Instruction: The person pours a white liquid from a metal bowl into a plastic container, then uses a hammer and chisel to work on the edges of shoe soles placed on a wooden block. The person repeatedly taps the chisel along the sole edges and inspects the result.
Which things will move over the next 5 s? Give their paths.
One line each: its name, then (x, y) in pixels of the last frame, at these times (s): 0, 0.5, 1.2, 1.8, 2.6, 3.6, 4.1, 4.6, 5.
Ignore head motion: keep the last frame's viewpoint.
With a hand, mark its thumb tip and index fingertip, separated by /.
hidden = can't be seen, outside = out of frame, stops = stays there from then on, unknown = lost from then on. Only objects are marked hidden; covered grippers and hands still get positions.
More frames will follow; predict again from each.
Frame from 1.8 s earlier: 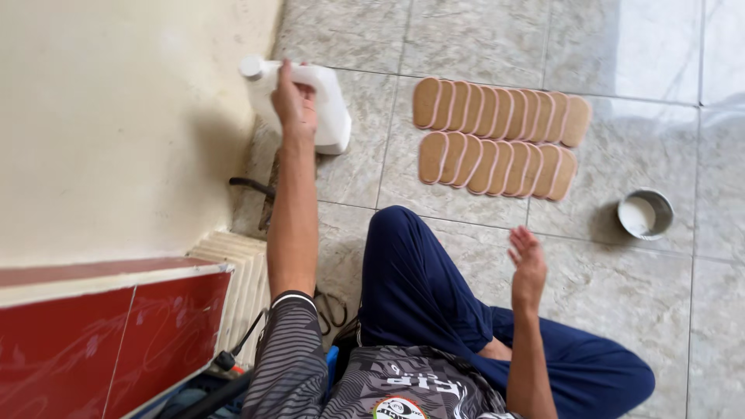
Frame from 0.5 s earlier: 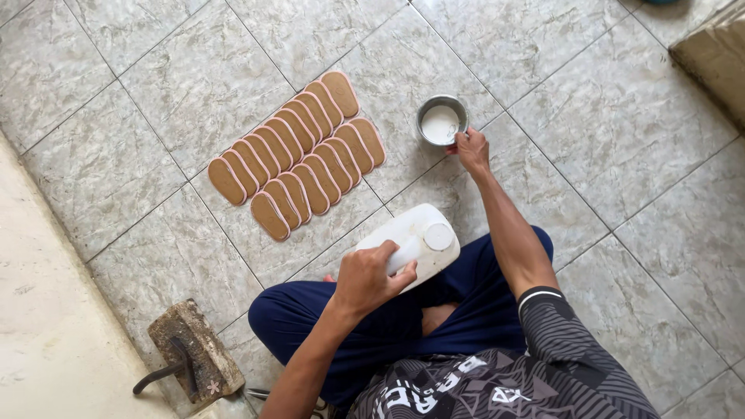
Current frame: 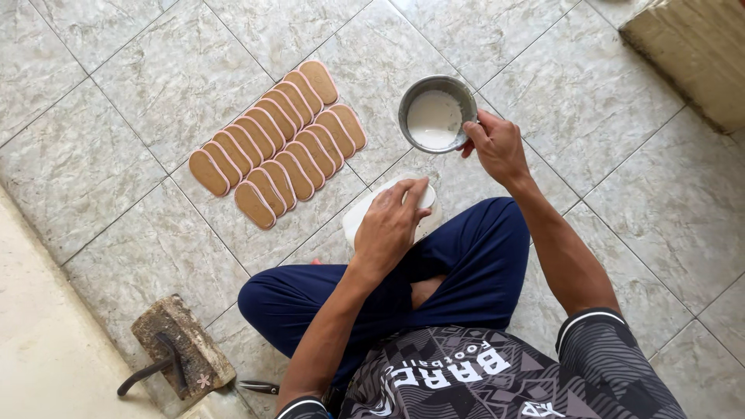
white screw cap: (424, 194) (419, 195) (423, 188) (423, 186) (389, 161) (381, 168) stops
metal bowl: (438, 114) (448, 131) (457, 135) (464, 130) (453, 148) (441, 153) (439, 153) stops
left hand: (432, 211)/(424, 179) (431, 207)/(400, 189) (444, 201)/(412, 174) (438, 201)/(414, 175) (382, 162)/(390, 158) (373, 164)/(383, 163) (371, 165)/(380, 165) (374, 167)/(380, 167) (374, 170)/(380, 169)
right hand: (468, 120)/(459, 122) (482, 137)/(475, 117) (491, 141)/(489, 114) (497, 139)/(499, 110) (487, 150)/(492, 118) (476, 154)/(481, 118) (475, 155)/(479, 119) stops

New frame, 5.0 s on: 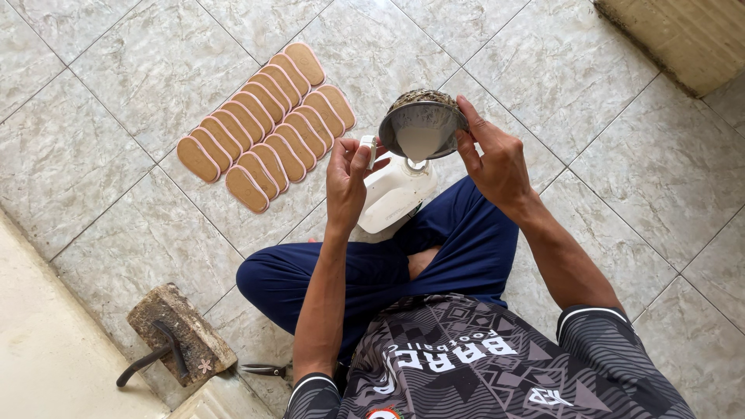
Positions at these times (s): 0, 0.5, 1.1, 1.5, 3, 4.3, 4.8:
white screw cap: (368, 149) (366, 152) (361, 155) (363, 152) (364, 150) (410, 159) (412, 156)
metal bowl: (421, 125) (421, 127) (421, 132) (422, 132) (421, 142) (449, 113) (450, 114)
left hand: (362, 147)/(367, 148) (360, 148)/(366, 150) (351, 147)/(366, 151) (353, 143)/(365, 149) (354, 141)/(365, 148) (428, 189)/(427, 157) (396, 162)/(389, 114)
right hand: (458, 132)/(462, 96) (456, 136)/(460, 101) (457, 147)/(462, 116) (457, 148)/(462, 117) (456, 156)/(459, 132) (471, 136)/(461, 132) (473, 136)/(463, 124)

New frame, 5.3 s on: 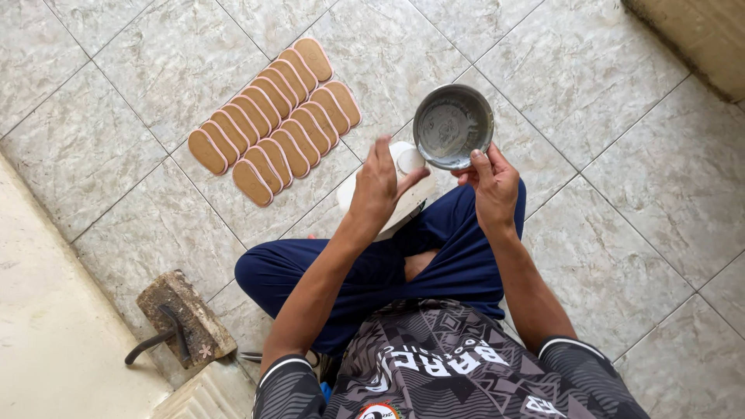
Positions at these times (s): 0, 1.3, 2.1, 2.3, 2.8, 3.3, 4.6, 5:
white plastic jug with green label: (393, 196) (385, 189) (113, 241) (82, 268) (28, 308) (34, 301) (19, 344) (19, 344)
white screw cap: (410, 161) (402, 161) (111, 200) (62, 233) (8, 278) outside hidden hidden
metal bowl: (453, 127) (446, 135) (106, 168) (45, 208) outside (3, 245) (139, 263) (139, 263)
black power cord with plug: hidden outside outside outside outside outside outside (273, 374)
left hand: (425, 171)/(388, 132) (399, 193)/(369, 188) (148, 235)/(131, 239) (107, 257)/(91, 262) (59, 295)/(44, 307) (28, 283)/(8, 290) (52, 322)/(24, 356) (191, 308)/(176, 332)
right hand: (476, 151)/(469, 135) (470, 160)/(464, 148) (169, 162)/(165, 168) (103, 194)/(106, 199) (44, 232)/(44, 234) (57, 226)/(58, 228) (224, 241)/(226, 238) (221, 266)/(219, 258)

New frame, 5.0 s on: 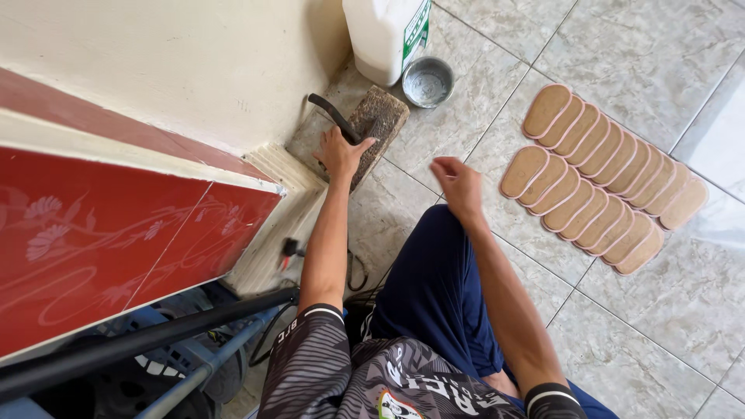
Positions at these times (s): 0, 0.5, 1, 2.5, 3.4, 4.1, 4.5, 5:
dark metal cobbler's hammer: (345, 126) (467, 162) (489, 180) (241, 341) (249, 283) (255, 319) (345, 278) (489, 289)
black power cord with plug: (349, 262) (376, 262) (364, 269) outside outside outside stops
left hand: (375, 139)/(344, 128) (444, 187)/(452, 154) (386, 239)/(369, 226) (276, 386)/(286, 358) (201, 331)/(136, 336) (252, 363)/(212, 347) (301, 361)/(296, 347) (368, 238)/(355, 227)
right hand: (435, 167)/(440, 160) (464, 163)/(466, 156) (469, 188)/(465, 205) (233, 357)/(238, 343) (266, 320)/(255, 304) (248, 331)/(232, 318) (324, 271)/(320, 271) (483, 278)/(467, 292)

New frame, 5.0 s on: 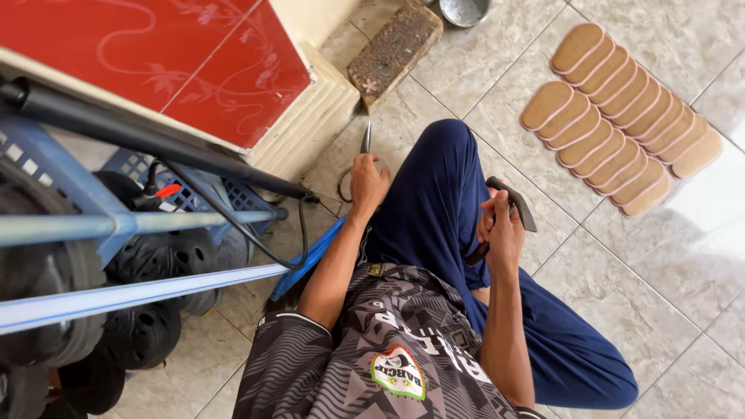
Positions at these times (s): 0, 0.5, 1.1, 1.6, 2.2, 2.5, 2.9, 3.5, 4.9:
dark metal cobbler's hammer: (508, 204) (478, 197) (248, 186) (199, 167) (308, 188) (327, 186) (458, 215) (537, 253) (557, 395)
worn wooden block: (395, 52) (395, 52) (395, 52) (395, 52) (395, 52) (395, 52) (395, 52) (395, 52) (576, 246)
black power cord with plug: (250, 239) (250, 239) (198, 182) (201, 192) (240, 224) (240, 224) (240, 224) (240, 224) hidden
left hand: (386, 164)/(375, 152) (363, 157)/(348, 144) (235, 220)/(200, 211) (254, 211)/(225, 199) (257, 196)/(211, 182) (346, 234)/(335, 220) (461, 190)/(464, 171) (483, 112)/(463, 91) (527, 246)/(599, 224)
right hand: (503, 192)/(484, 208) (462, 184)/(455, 205) (227, 203)/(220, 196) (176, 181)/(173, 164) (282, 198)/(273, 195) (308, 177)/(297, 187) (450, 192)/(437, 209) (505, 226)/(508, 221) (562, 352)/(554, 350)

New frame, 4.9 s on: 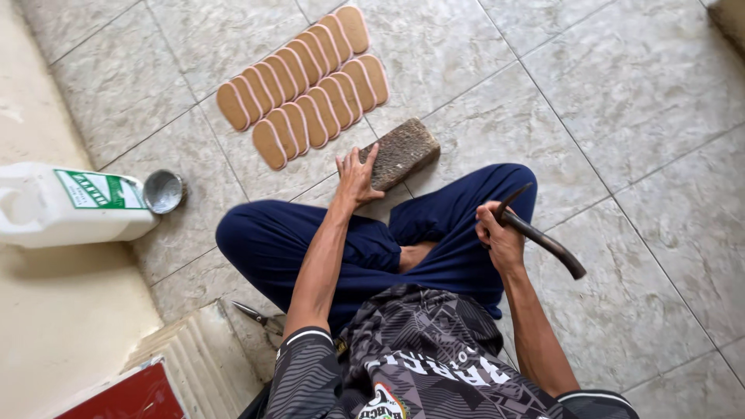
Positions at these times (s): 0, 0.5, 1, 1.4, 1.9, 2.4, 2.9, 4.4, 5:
dark metal cobbler's hammer: (524, 228) (465, 172) (456, 163) (442, 180) (449, 173) (441, 175) (427, 206) (429, 204) (442, 195)
worn wooden block: (393, 157) (390, 176) (396, 175) (392, 176) (381, 173) stops
left hand: (387, 196)/(378, 134) (389, 208)/(380, 164) (394, 174)/(391, 169) (395, 171)/(388, 166) (363, 186)/(340, 164) (365, 191)/(344, 164) (392, 196)/(394, 187) (370, 179)/(375, 194) (331, 165)/(319, 157)
right hand: (483, 208)/(481, 212) (437, 165)/(444, 149) (438, 155)/(444, 150) (428, 160)/(439, 151) (428, 165)/(430, 162) (427, 158)/(435, 161) (398, 197)/(396, 204) (399, 190)/(403, 191) (416, 177)/(422, 173)

